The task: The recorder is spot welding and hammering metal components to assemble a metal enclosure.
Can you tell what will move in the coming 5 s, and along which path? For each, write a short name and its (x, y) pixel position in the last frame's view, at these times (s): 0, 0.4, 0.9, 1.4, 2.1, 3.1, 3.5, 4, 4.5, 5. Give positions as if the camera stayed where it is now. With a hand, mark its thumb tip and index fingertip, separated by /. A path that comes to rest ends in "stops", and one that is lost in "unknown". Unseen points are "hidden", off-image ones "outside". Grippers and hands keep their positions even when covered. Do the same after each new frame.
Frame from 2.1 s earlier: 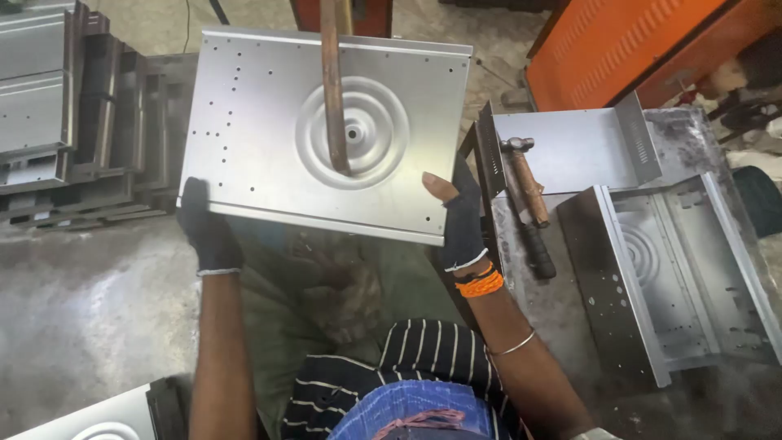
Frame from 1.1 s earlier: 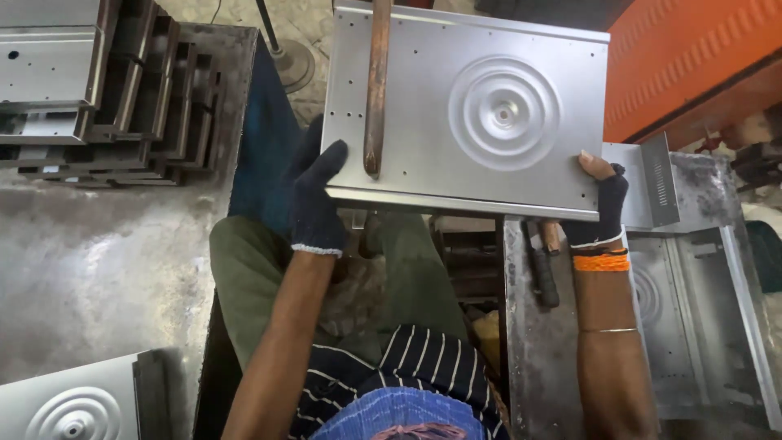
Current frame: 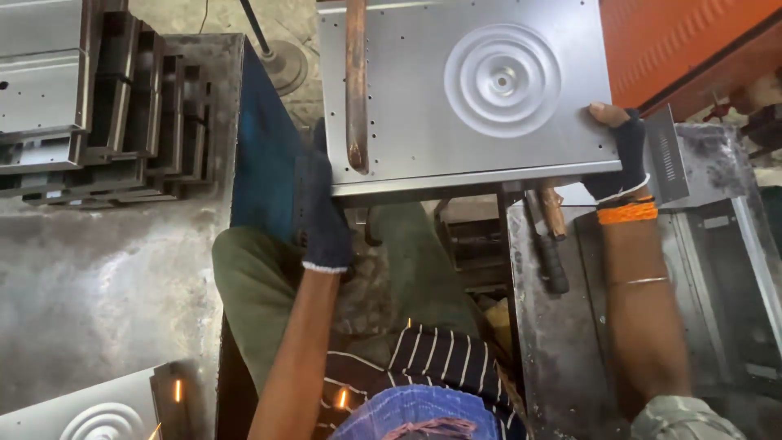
steel enclosure with embossed rings: (467, 95) (486, 91) (483, 89) (426, 97) (363, 103) (251, 105) (248, 105) (386, 112) (414, 145) (404, 144)
left hand: (321, 157)/(316, 124) (409, 199)/(340, 125) (408, 199)/(339, 122) (356, 206)/(289, 135) (296, 214)/(231, 146) (108, 184)/(120, 149) (129, 169)/(119, 153) (254, 180)/(272, 163) (324, 147)/(309, 137) (325, 149)/(309, 136)
right hand: (600, 107)/(581, 104) (616, 107)/(604, 89) (588, 118)/(571, 115) (558, 116)/(533, 107) (492, 120)/(467, 116) (385, 120)/(372, 101) (381, 127)/(381, 105) (518, 145)/(493, 128) (435, 204)/(433, 176) (487, 145)/(473, 128)

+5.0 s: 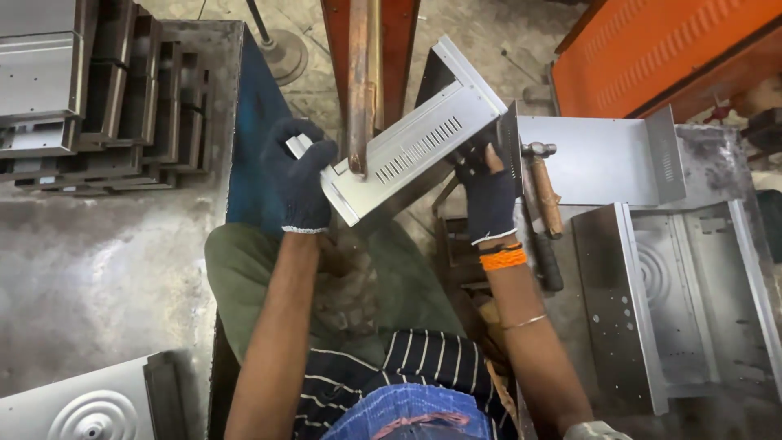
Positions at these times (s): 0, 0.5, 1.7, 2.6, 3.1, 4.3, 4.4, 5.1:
steel enclosure with embossed rings: (409, 144) (402, 167) (402, 169) (415, 171) (417, 171) (410, 150) (409, 151) (419, 157)
left hand: (330, 147)/(314, 133) (336, 142)/(324, 130) (329, 132)/(328, 128) (342, 127)/(349, 116) (339, 124)/(348, 122) (321, 95)/(329, 107) (320, 90)/(324, 110) (323, 113)/(333, 122)
right hand: (492, 148)/(478, 130) (393, 149)/(397, 130) (380, 135)/(397, 148) (382, 123)/(405, 147) (382, 123)/(409, 148) (372, 106)/(399, 127) (372, 102)/(404, 124) (371, 119)/(402, 138)

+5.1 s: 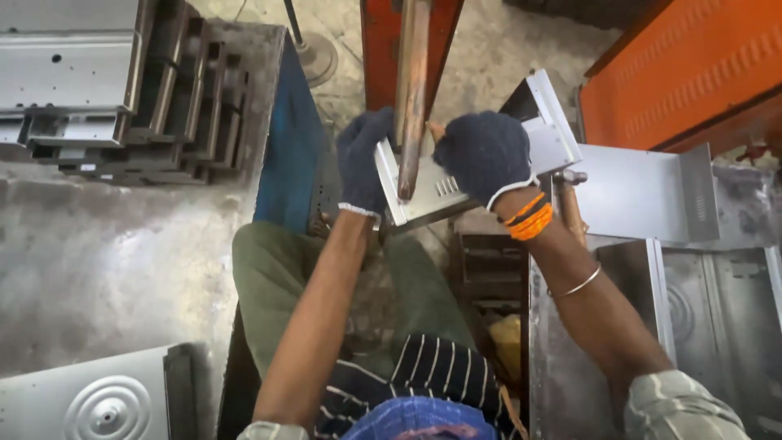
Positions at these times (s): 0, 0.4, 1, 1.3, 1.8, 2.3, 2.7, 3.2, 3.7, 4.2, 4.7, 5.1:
steel enclosure with embossed rings: (470, 169) (469, 201) (419, 258) (367, 249) (373, 175) (379, 153) (378, 154) (370, 150) (366, 127) (365, 106) (375, 112) (402, 156)
left hand: (382, 119)/(389, 128) (348, 135)/(372, 141) (283, 233)/(288, 249) (369, 191)/(340, 224) (391, 134)/(352, 162) (389, 112)/(357, 138) (386, 105)/(354, 133) (388, 111)/(355, 135) (396, 84)/(372, 110) (401, 84)/(381, 100) (401, 99)/(376, 120) (390, 125)/(365, 162)
right hand: (430, 128)/(455, 149) (429, 155)/(456, 178) (574, 197)/(540, 175) (481, 212)/(469, 218) (447, 134)/(438, 155) (448, 114)/(445, 149) (448, 110)/(445, 145) (448, 117)/(442, 143) (460, 91)/(445, 120) (466, 91)/(452, 119) (460, 109)/(449, 135) (490, 121)/(450, 147)

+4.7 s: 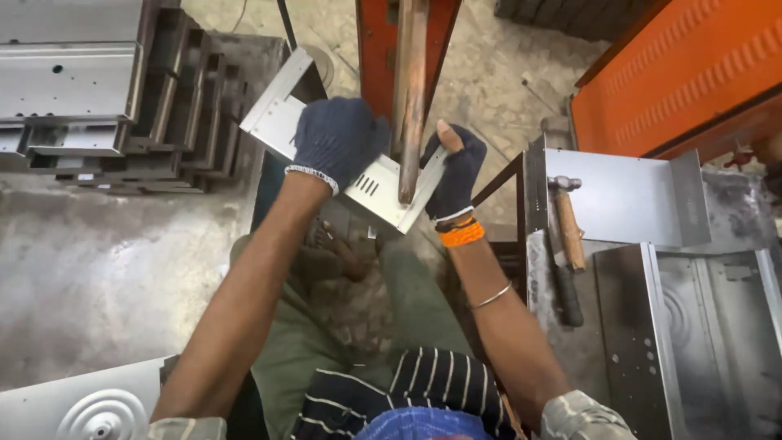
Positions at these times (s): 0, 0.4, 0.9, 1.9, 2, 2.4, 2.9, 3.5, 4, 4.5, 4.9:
steel enclosure with embossed rings: (342, 159) (345, 204) (461, 345) (721, 363) (718, 360) (664, 318) stops
ring-embossed steel panel with vented flanges: (79, 406) (79, 406) (79, 406) (79, 406) (79, 406) (79, 406) outside (68, 398) (44, 366) (42, 399) outside
ring-embossed steel panel with vented flanges: hidden hidden hidden hidden hidden outside outside outside (45, 436) (81, 371) (81, 371)
left hand: (385, 116)/(361, 138) (373, 146)/(349, 183) (505, 319)/(476, 332) (566, 346)/(570, 333) (539, 336)/(542, 326) (391, 288)/(391, 278) (169, 390)/(163, 411) (214, 362)/(213, 363) (197, 330)/(189, 338) (35, 395)/(36, 423) (41, 416)/(51, 424)
right hand: (445, 125)/(435, 151) (475, 138)/(435, 166) (567, 219)/(540, 261) (685, 277)/(710, 289) (678, 268)/(700, 274) (547, 237)/(553, 237) (246, 372)/(251, 358) (242, 374)/(249, 364) (266, 347)/(270, 339) (214, 378)/(176, 332) (221, 436)/(180, 411)

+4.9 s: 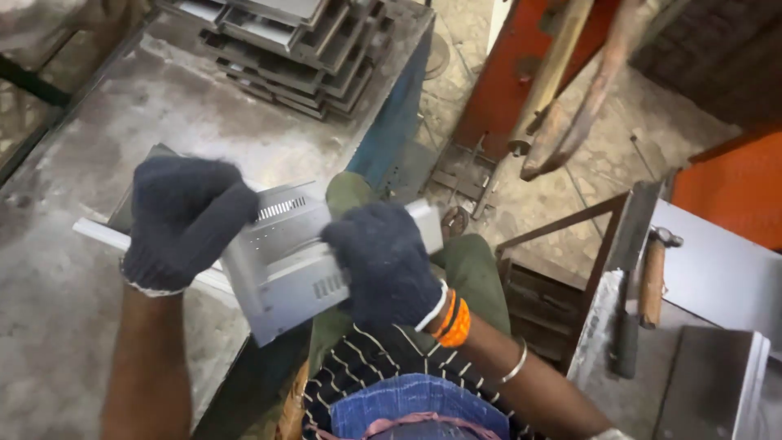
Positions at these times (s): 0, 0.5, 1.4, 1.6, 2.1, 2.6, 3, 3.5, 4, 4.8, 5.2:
ring-embossed steel panel with vented flanges: (318, 263) (691, 134) (616, 120) (606, 126) (596, 119) (616, 114) (625, 111) (612, 113) (603, 116) (596, 130) (592, 143)
narrow steel side panel with holes: (263, 7) (263, 7) (263, 7) (263, 7) outside (389, 40) (348, 143) (418, 132) (477, 124) (498, 121) (515, 129)
left hand: (241, 204)/(232, 219) (471, 238)/(475, 220) (503, 235)/(510, 223) (442, 204)/(452, 184) (334, 61)/(334, 68) (328, 58)/(285, 23) (275, 129)/(286, 138) (394, 148)/(399, 171) (434, 141)/(453, 154) (440, 158)/(457, 154) (472, 200)/(479, 191)
right hand: (334, 292)/(324, 252) (622, 229)/(605, 204) (515, 248)/(491, 239) (492, 249)/(485, 241) (498, 250)/(491, 237) (510, 234)/(503, 221) (520, 232)/(512, 220) (518, 237)/(510, 228) (501, 267)/(507, 241) (487, 257)/(499, 241) (487, 268)/(492, 245)

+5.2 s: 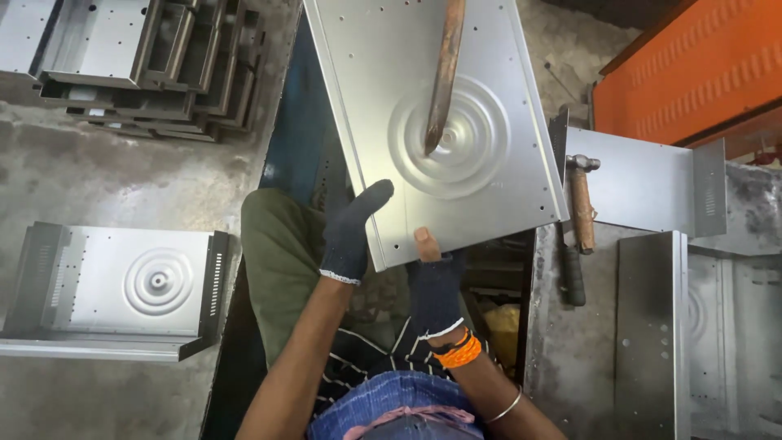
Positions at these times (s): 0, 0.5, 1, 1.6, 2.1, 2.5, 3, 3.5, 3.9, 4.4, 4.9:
ring-embossed steel panel with vented flanges: (440, 122) (449, 115) (495, 75) (515, 59) (470, 93) (431, 102) (453, 108) (465, 117) (471, 108) (553, 104) (562, 106)
narrow steel side panel with holes: (342, 134) (351, 122) (400, 77) (414, 48) (375, 104) (378, 173) (410, 198) (421, 208) (440, 207) (536, 203) (548, 205)
left hand: (379, 194)/(387, 180) (382, 178)/(374, 130) (417, 112)/(401, 57) (427, 85)/(409, 38) (410, 164)/(426, 147) (446, 209)/(407, 188) (268, 84)/(243, 50) (296, 121)/(305, 92) (304, 127)/(301, 103) (412, 123)/(399, 89) (416, 132)/(408, 93)
right hand: (420, 255)/(418, 230) (575, 218)/(542, 190) (603, 137)/(572, 126) (618, 108)/(582, 94) (598, 116)/(577, 105) (566, 166)/(560, 151) (537, 195)/(532, 172) (549, 199)/(549, 170) (575, 178)/(568, 154) (671, 169)/(657, 159) (678, 160)/(664, 159)

